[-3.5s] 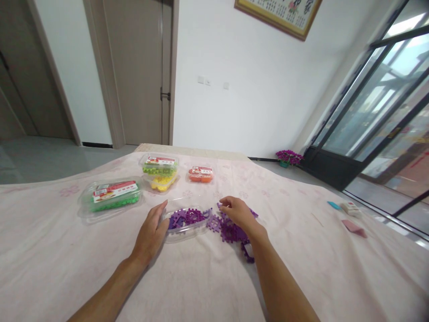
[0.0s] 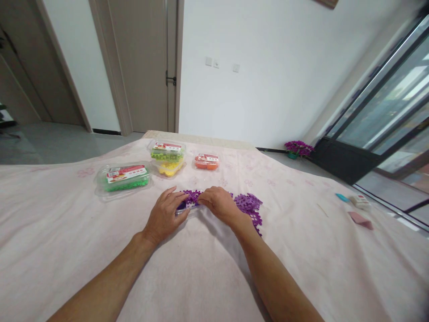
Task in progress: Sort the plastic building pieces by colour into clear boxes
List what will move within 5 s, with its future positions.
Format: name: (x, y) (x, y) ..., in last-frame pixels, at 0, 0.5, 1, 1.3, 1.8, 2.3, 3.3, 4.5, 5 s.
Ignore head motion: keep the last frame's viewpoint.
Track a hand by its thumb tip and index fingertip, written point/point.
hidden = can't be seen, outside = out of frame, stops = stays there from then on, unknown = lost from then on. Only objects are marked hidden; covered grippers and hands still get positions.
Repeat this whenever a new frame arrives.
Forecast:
purple toothed building piece: hidden (226, 193) (222, 189) (205, 189) (194, 194) hidden hidden hidden hidden
purple toothed building piece: hidden hidden (230, 218) (230, 218) (230, 218) (230, 218) (232, 217) (201, 198) hidden
left hand: (187, 209)/(190, 196) (185, 205)/(187, 197) (185, 206)/(184, 207) (185, 207)/(186, 207) (185, 207)/(186, 207) (187, 208)/(188, 205) (187, 207)/(188, 199) (189, 213)/(193, 208) (188, 212)/(192, 206)
right hand: (200, 201)/(200, 204) (226, 189)/(225, 188) (229, 188)/(227, 187) (212, 185)/(208, 185) (200, 196)/(196, 197) (211, 192)/(204, 189) (234, 218)/(230, 206) (202, 197)/(202, 203) (243, 193)/(243, 184)

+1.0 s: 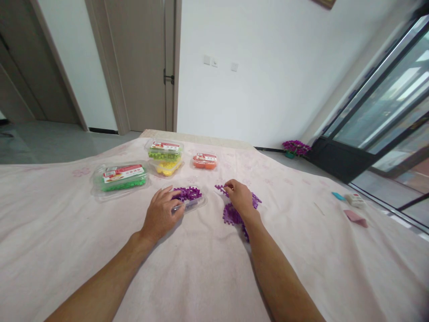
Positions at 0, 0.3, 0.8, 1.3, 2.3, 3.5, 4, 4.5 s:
clear plastic box for purple pieces: (188, 199) (188, 200) (188, 201) (190, 200) (190, 199) (194, 204) stops
purple toothed building piece: (221, 189) (203, 188) (193, 193) hidden hidden hidden hidden hidden
purple toothed building piece: (229, 216) (229, 216) (229, 216) (229, 216) (230, 216) (199, 197) hidden hidden
left hand: (183, 205)/(183, 207) (183, 207)/(184, 206) (184, 206)/(185, 207) (185, 207)/(186, 204) (185, 206)/(186, 199) (187, 213)/(192, 207) stops
right hand: (227, 188)/(226, 186) (211, 185)/(206, 184) (198, 195)/(195, 197) (209, 191)/(202, 188) (232, 217)/(228, 206) (200, 197)/(201, 202) (242, 192)/(242, 183) (247, 204)/(242, 192)

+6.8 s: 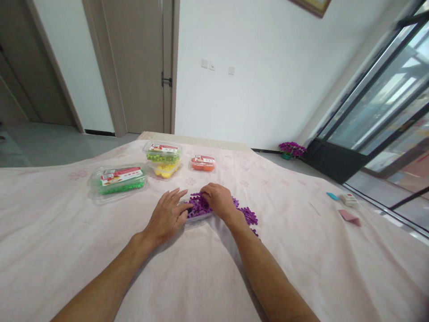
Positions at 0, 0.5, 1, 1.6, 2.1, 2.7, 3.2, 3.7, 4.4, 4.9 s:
purple lattice square piece: hidden hidden hidden (220, 199) (217, 186) (218, 197) (218, 195) (210, 181) (195, 199) (193, 203)
left hand: (184, 212)/(193, 206) (185, 212)/(193, 207) (185, 211)/(193, 206) (190, 217)/(188, 195) (188, 214)/(184, 189) (188, 215)/(192, 207) (188, 216)/(191, 206) (188, 214)/(189, 195) (186, 212)/(189, 202) (186, 212)/(189, 196)
right hand: (204, 194)/(201, 194) (201, 194)/(195, 192) (212, 188)/(206, 185) (230, 202)/(230, 200) (218, 184)/(216, 179) (228, 193)/(226, 187) (223, 200)/(223, 195) (214, 181)/(214, 180) (204, 196)/(201, 197) (198, 195)/(197, 194)

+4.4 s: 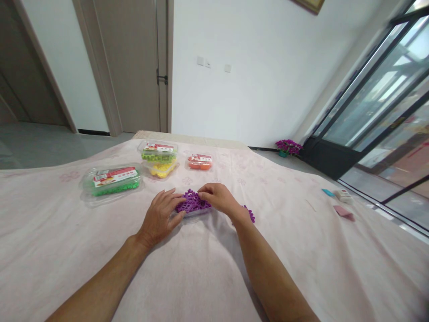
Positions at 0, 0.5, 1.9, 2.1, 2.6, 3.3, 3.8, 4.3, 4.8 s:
purple toothed square piece: (226, 202) (226, 202) (223, 189) (212, 186) (200, 194) (197, 194) (197, 192) (200, 194) (200, 183)
right hand: (201, 195)/(197, 196) (194, 194)/(194, 193) (224, 187)/(224, 184) (212, 182)/(213, 180) (203, 191)/(201, 186) (201, 201)/(196, 193) (204, 197)/(198, 195) (207, 191)/(201, 187) (209, 183)/(205, 183)

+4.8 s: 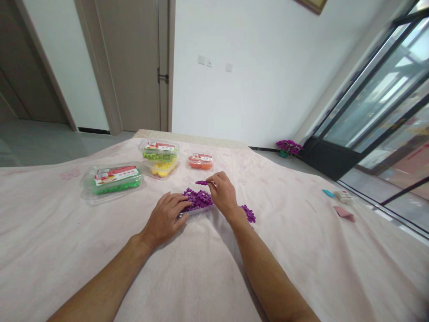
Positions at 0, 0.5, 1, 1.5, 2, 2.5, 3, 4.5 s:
purple toothed square piece: (202, 182) (202, 195) hidden hidden hidden hidden hidden hidden
purple toothed building piece: hidden hidden (243, 211) (241, 210) (228, 190) (202, 186) (202, 186) (199, 192)
left hand: (187, 214)/(192, 205) (186, 214)/(192, 204) (185, 210)/(187, 193) (185, 210)/(182, 189) (186, 213)/(183, 190) (187, 218)/(188, 198) (191, 204)/(190, 194) (190, 205)/(196, 195)
right hand: (211, 182)/(207, 182) (206, 200)/(203, 194) (230, 188)/(228, 183) (244, 217)/(240, 207) (229, 191)/(229, 192) (206, 187)/(203, 184) (207, 185)/(202, 184) (202, 190)/(195, 189)

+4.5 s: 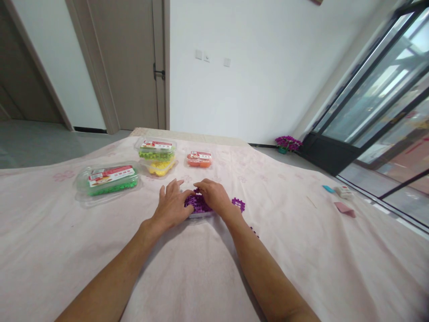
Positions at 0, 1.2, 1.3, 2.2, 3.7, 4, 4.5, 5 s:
clear plastic box for purple pieces: (199, 207) (201, 206) (199, 206) (199, 205) (196, 197) stops
solid purple square piece: (240, 223) (240, 223) (240, 223) (240, 223) (219, 184) (195, 192) stops
dark purple hollow frame piece: (252, 240) (252, 240) (252, 240) (252, 240) (252, 240) (252, 240) (252, 240) (249, 231)
left hand: (189, 205)/(195, 195) (192, 201)/(196, 196) (191, 198)/(193, 193) (192, 219)/(188, 189) (186, 211)/(195, 200) (186, 210)/(194, 202) (183, 206)/(189, 198) (183, 205)/(189, 198)
right hand: (201, 189)/(194, 188) (234, 200)/(230, 190) (238, 207)/(234, 195) (212, 188)/(211, 176) (224, 182)/(221, 179) (213, 180)/(211, 179) (239, 223)/(233, 212) (241, 225)/(238, 220)

